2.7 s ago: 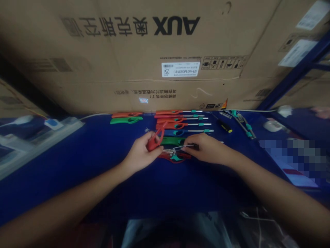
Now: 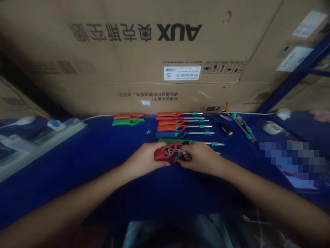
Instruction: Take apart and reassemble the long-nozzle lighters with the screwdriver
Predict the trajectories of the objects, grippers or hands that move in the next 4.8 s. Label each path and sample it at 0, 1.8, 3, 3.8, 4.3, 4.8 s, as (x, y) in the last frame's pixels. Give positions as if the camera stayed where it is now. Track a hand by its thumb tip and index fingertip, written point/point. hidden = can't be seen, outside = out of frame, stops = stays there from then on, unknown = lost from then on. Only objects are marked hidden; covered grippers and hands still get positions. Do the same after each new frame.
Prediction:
red lighter casing half: (167, 152) (170, 161) (168, 162) (153, 168) (125, 130) (125, 127)
red lighter casing half: (173, 161) (171, 162) (168, 163) (153, 169) (125, 131) (126, 127)
green lighter casing half: (175, 141) (175, 141) (175, 141) (173, 144) (174, 147) (175, 149)
metal lighter nozzle with wires: (186, 156) (231, 119) hidden hidden hidden hidden
metal lighter nozzle with wires: (209, 143) (209, 143) hidden (218, 144) (219, 146) hidden
left hand: (170, 164)/(170, 153) (168, 167)/(173, 158) (162, 166)/(166, 160) (135, 169)/(141, 166) (117, 134)/(122, 130) (119, 130)/(123, 120)
right hand: (180, 161)/(184, 160) (233, 126)/(232, 121) (187, 161)/(190, 159) (180, 154)/(180, 151) (181, 153)/(180, 144) (183, 157)/(183, 147)

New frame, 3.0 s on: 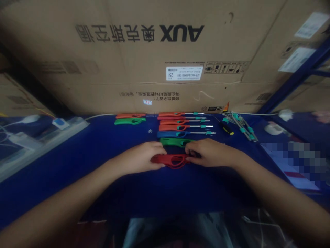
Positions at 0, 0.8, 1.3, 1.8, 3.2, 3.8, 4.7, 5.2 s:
red lighter casing half: (169, 161) (155, 165) (127, 129) (127, 126) stops
red lighter casing half: (169, 162) (155, 167) (127, 130) (128, 126) hidden hidden hidden hidden
green lighter casing half: (174, 143) (174, 143) (175, 145) (176, 148) (174, 157) (175, 149) (161, 127) (166, 148)
green lighter casing half: hidden hidden hidden hidden (174, 159) (175, 151) stops
metal lighter nozzle with wires: hidden (219, 144) (220, 146) hidden hidden (193, 149) (195, 141) (194, 144)
left hand: (163, 165)/(168, 159) (137, 167)/(143, 165) (119, 133)/(124, 129) (122, 129)/(125, 120) (172, 162)/(175, 156) (172, 154)/(176, 149) (163, 140)/(161, 135) (167, 152)/(171, 143)
right hand: (188, 160)/(190, 158) (182, 153)/(181, 150) (182, 152)/(181, 143) (184, 156)/(184, 146) (179, 163)/(179, 156) (182, 159)/(182, 146) (189, 143)/(190, 145) (183, 144)/(184, 149)

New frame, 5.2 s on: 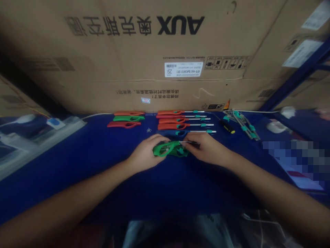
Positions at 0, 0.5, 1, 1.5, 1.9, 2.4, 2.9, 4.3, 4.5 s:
green lighter casing half: (165, 148) (161, 142) (147, 129) (155, 132) (155, 131) (154, 132) (155, 133) (166, 151) (165, 152)
metal lighter nozzle with wires: (194, 144) (197, 142) (205, 128) (188, 149) (187, 148) (187, 150) (189, 147) (228, 114) (228, 114)
left hand: (166, 152)/(170, 142) (164, 147)/(162, 143) (152, 138)/(149, 136) (167, 144)/(164, 142) (168, 144)/(164, 144) (168, 145)/(164, 144) (169, 143)/(164, 144) (164, 158)/(163, 153) (161, 158)/(164, 152)
right hand: (183, 144)/(184, 149) (187, 142)/(191, 150) (195, 128)/(199, 136) (181, 152)/(183, 149) (180, 151)/(179, 144) (181, 152)/(177, 149) (184, 150)/(181, 147) (224, 114)/(227, 112) (225, 115)/(228, 110)

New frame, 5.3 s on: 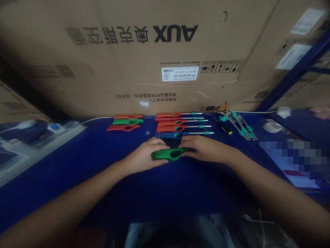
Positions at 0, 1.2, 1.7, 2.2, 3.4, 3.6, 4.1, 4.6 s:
green lighter casing half: (169, 156) (165, 153) (164, 153) (163, 154) (163, 163) (163, 163) (165, 159) (163, 157)
left hand: (167, 161)/(172, 151) (156, 159)/(160, 152) (155, 159)/(161, 151) (158, 159)/(162, 152) (162, 157)/(162, 153) (165, 165)/(163, 160) (158, 166)/(162, 160) (155, 162)/(165, 153)
right hand: (182, 155)/(178, 154) (184, 149)/(182, 148) (182, 149)/(177, 146) (182, 149)/(176, 148) (182, 146)/(179, 144) (183, 150)/(180, 148) (182, 151)/(176, 147) (181, 150)/(179, 149)

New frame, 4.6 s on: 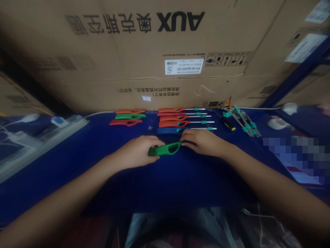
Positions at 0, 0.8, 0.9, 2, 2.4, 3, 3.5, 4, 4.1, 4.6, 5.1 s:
green lighter casing half: (166, 149) (165, 148) (165, 148) (153, 148) (126, 132) (124, 131) (122, 129) stops
green lighter casing half: (166, 151) (165, 150) (165, 150) (153, 150) (126, 134) hidden hidden hidden hidden hidden hidden
blue lighter casing half: (171, 130) (171, 130) (171, 130) (171, 130) (175, 145) (176, 148) (175, 151) (173, 153) (173, 152) (171, 149) (171, 142)
metal lighter nozzle with wires: (205, 129) (205, 129) (205, 129) (214, 132) (218, 134) (218, 135) (224, 142) (217, 145) (215, 144) (194, 143) (197, 137)
teal lighter trigger: hidden hidden hidden hidden hidden hidden hidden hidden hidden (176, 149) (175, 142)
left hand: (157, 156)/(167, 147) (156, 154)/(167, 147) (157, 154)/(167, 147) (139, 152)/(151, 145) (117, 137)/(124, 131) unknown
right hand: (183, 144)/(181, 144) (181, 143)/(178, 142) (181, 144)/(178, 143) (182, 140)/(178, 135) (181, 149)/(184, 142) (186, 153)/(185, 142) (185, 158)/(184, 146) (180, 159)/(179, 150) (182, 157)/(179, 149) (183, 151)/(183, 150) (184, 150)/(183, 147)

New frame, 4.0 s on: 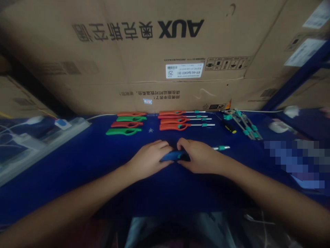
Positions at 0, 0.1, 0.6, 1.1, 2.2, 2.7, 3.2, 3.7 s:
blue lighter casing half: (173, 156) (173, 155) (172, 151) (171, 145) (167, 146) (151, 131) (156, 138) (157, 133)
metal lighter nozzle with wires: (218, 148) (215, 147) (195, 146) (197, 140) (194, 140) (203, 127) (185, 143) (185, 147)
teal lighter trigger: hidden hidden (176, 152) (175, 145) (176, 178) stops
left hand: (172, 161)/(173, 154) (173, 159)/(173, 154) (170, 154)/(173, 146) (170, 151)/(169, 146) (169, 153)/(166, 149) (157, 141)/(150, 140) (176, 145)/(171, 149) (163, 150)/(164, 140)
right hand: (180, 162)/(179, 153) (182, 160)/(179, 151) (184, 154)/(184, 152) (184, 153)/(183, 150) (182, 142)/(184, 147) (191, 130)/(195, 136) (175, 151)/(174, 140) (181, 155)/(184, 154)

